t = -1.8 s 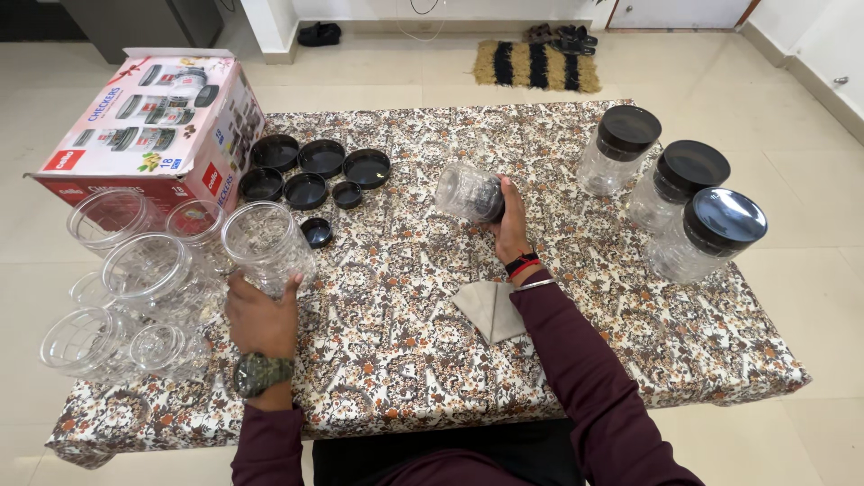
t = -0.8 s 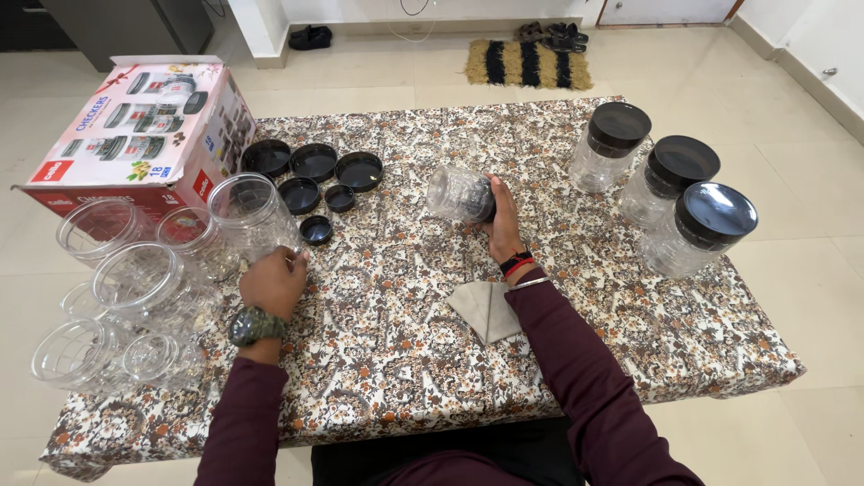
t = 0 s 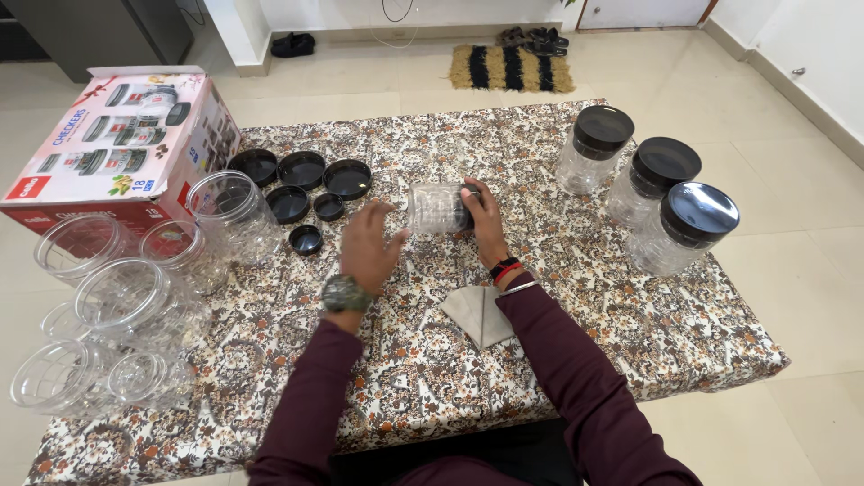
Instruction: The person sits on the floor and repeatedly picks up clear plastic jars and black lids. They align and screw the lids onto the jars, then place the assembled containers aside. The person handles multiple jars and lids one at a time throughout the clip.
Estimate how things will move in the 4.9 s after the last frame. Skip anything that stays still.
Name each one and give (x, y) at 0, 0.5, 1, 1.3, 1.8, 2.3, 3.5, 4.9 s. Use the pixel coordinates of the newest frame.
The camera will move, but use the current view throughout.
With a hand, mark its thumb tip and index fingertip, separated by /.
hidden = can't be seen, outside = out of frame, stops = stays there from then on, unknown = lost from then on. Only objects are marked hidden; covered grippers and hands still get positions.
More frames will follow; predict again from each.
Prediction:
medium clear plastic jar: (437, 209) (409, 223) (407, 226) (407, 226) (405, 226) (399, 224) (385, 210) (332, 191)
medium black lid: (467, 208) (436, 216) (435, 221) (434, 222) (432, 222) (424, 219) (441, 201) (358, 191)
left hand: (409, 234)/(390, 210) (424, 249)/(407, 196) (418, 252)/(409, 200) (416, 252)/(409, 201) (413, 250)/(407, 202) (415, 249)/(401, 197) (402, 234)/(364, 186) (360, 216)/(305, 176)
right hand: (467, 195)/(465, 182) (430, 215)/(439, 188) (430, 220)/(437, 198) (427, 223)/(435, 196) (426, 229)/(430, 196) (435, 214)/(430, 200) (434, 217)/(458, 185) (397, 199)/(404, 190)

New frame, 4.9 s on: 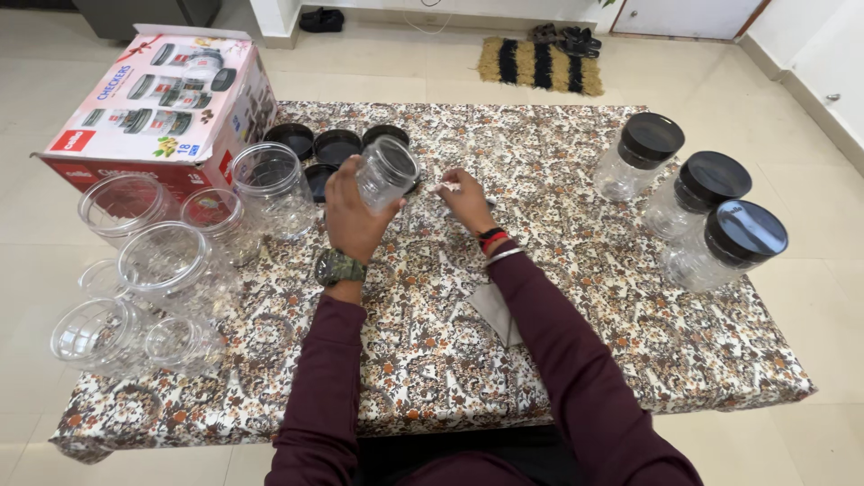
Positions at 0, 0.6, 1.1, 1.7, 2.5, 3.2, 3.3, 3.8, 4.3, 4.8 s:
medium clear plastic jar: (382, 174) (444, 211) (449, 191) (408, 178) (272, 247) stops
small black lid: hidden (461, 217) (468, 214) (477, 210) (478, 211) (480, 209) stops
left hand: (405, 203)/(355, 157) (441, 239)/(438, 190) (458, 213)/(441, 191) (407, 197)/(398, 182) (256, 273)/(300, 238) (437, 214)/(423, 206) (449, 210)/(429, 192) (419, 200)/(420, 217) (438, 209)/(421, 224) (429, 206)/(419, 210)
right hand: (438, 188)/(445, 181) (467, 209)/(470, 183) (494, 193)/(462, 190) (495, 192)/(475, 190) (495, 193)/(476, 190) (486, 195)/(476, 192) stops

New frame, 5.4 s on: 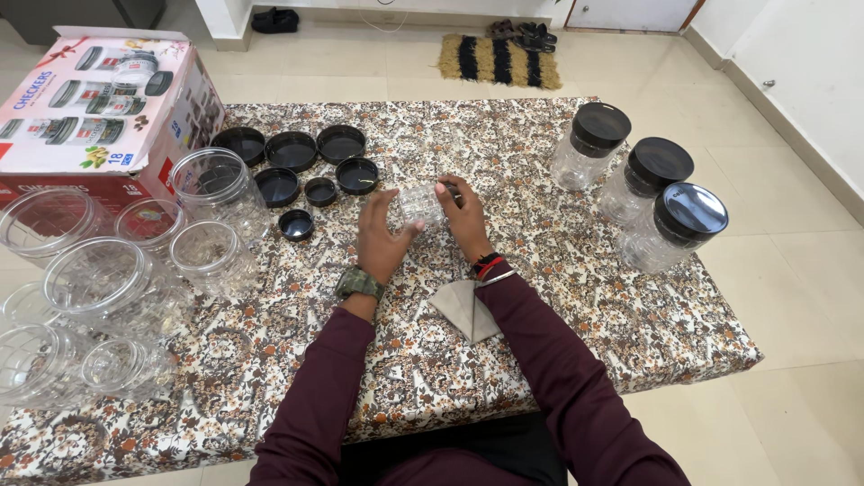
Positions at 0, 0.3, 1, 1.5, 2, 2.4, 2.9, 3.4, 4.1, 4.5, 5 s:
small clear plastic jar: (419, 205) (421, 209) (407, 213) (404, 212) (398, 212) (382, 195) (366, 222) (247, 297) (213, 311) (202, 310) (202, 310)
small black lid: (447, 198) (448, 201) (432, 205) (425, 205) (423, 206) (443, 192) (441, 198) stops
left hand: (425, 224)/(395, 193) (428, 226)/(402, 192) (383, 201)/(395, 217) (381, 200)/(390, 218) (376, 199)/(384, 216) (356, 198)/(366, 201) (386, 244)/(347, 218) (279, 316)/(212, 310) (240, 330)/(181, 330) (229, 333)/(213, 353) (367, 264)/(351, 273)
right hand: (439, 187)/(438, 184) (443, 185)/(436, 193) (423, 204)/(422, 191) (435, 195)/(422, 187) (420, 220)/(421, 196) (442, 196)/(446, 172) (440, 195)/(440, 178) (437, 197)/(436, 180) (436, 199)/(434, 182) (436, 200)/(434, 183) (435, 203)/(443, 192)

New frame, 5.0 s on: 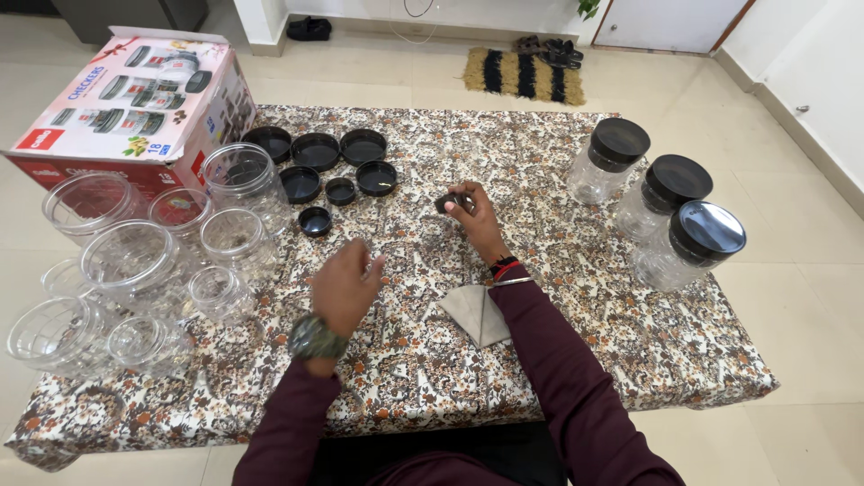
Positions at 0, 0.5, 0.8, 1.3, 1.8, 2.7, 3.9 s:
small black lid: (452, 204) (447, 200) (443, 202) (435, 209) (421, 229) (373, 217) (349, 196)
left hand: (379, 260)/(363, 267) (399, 246)/(406, 242) (415, 238)/(413, 231) (412, 225)/(401, 233) (407, 236)/(405, 229) (379, 228)/(374, 229) (382, 228)/(364, 210)
right hand: (449, 205)/(457, 195) (441, 211)/(456, 211) (436, 214)/(452, 214) (427, 222)/(445, 219) (414, 247)/(425, 216) (416, 236)/(424, 205) (416, 235)/(423, 207)

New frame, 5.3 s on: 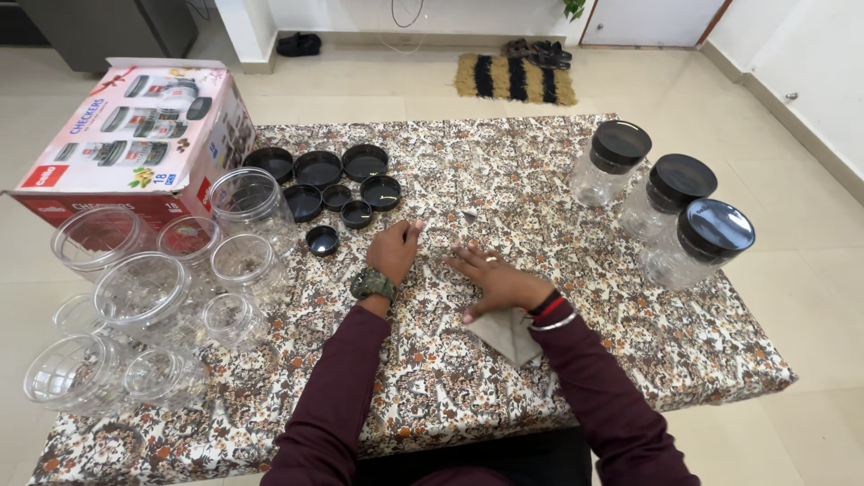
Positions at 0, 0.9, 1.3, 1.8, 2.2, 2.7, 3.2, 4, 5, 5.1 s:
folded grey cloth: (508, 331) (545, 329) stops
large clear plastic jar: (599, 178) (585, 182) (580, 182) (490, 220) (455, 240) (464, 242) (457, 242) (437, 218) (439, 224) (441, 224)
large black lid: (621, 143) (616, 140) (607, 145) (507, 180) (469, 202) (470, 203) (471, 203) (460, 192) (464, 200) (466, 200)
left hand: (420, 222)/(410, 242) (421, 225)/(410, 243) (423, 226)/(412, 243) (445, 238)/(416, 197) (455, 257)/(427, 196) (458, 255)/(429, 194) (460, 255)/(437, 199) (444, 242)/(422, 188) (447, 250)/(424, 192) (447, 250)/(425, 193)
right hand: (466, 324)/(445, 258) (583, 152)/(622, 124) (576, 157)/(620, 140) (485, 208)/(509, 171) (447, 262)/(438, 220) outside (478, 288)/(511, 237) (439, 207)/(463, 158) (443, 210)/(469, 162) (448, 212)/(467, 163)

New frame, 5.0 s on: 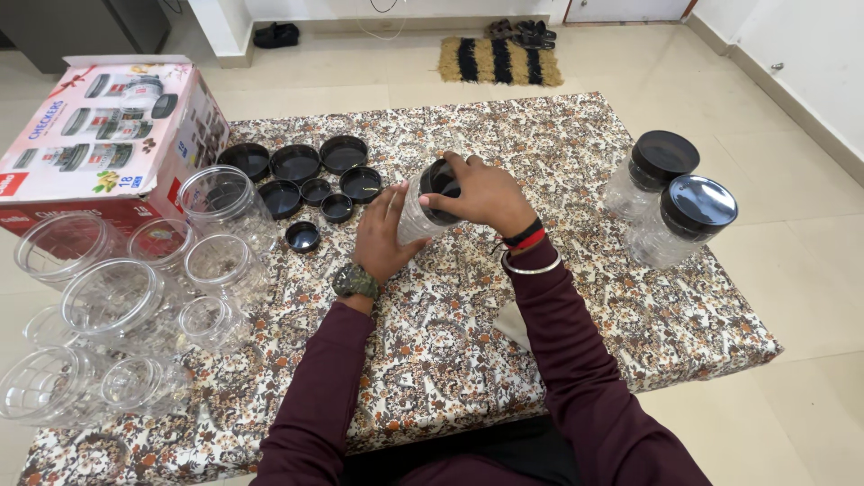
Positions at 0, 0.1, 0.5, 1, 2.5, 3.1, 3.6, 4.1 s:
right hand: (423, 202)/(448, 150) (427, 203)/(446, 151) (434, 208)/(440, 154) (437, 212)/(433, 159) (439, 211)/(432, 164) (440, 211)/(429, 162) (441, 216)/(432, 163) (440, 212)/(439, 161)

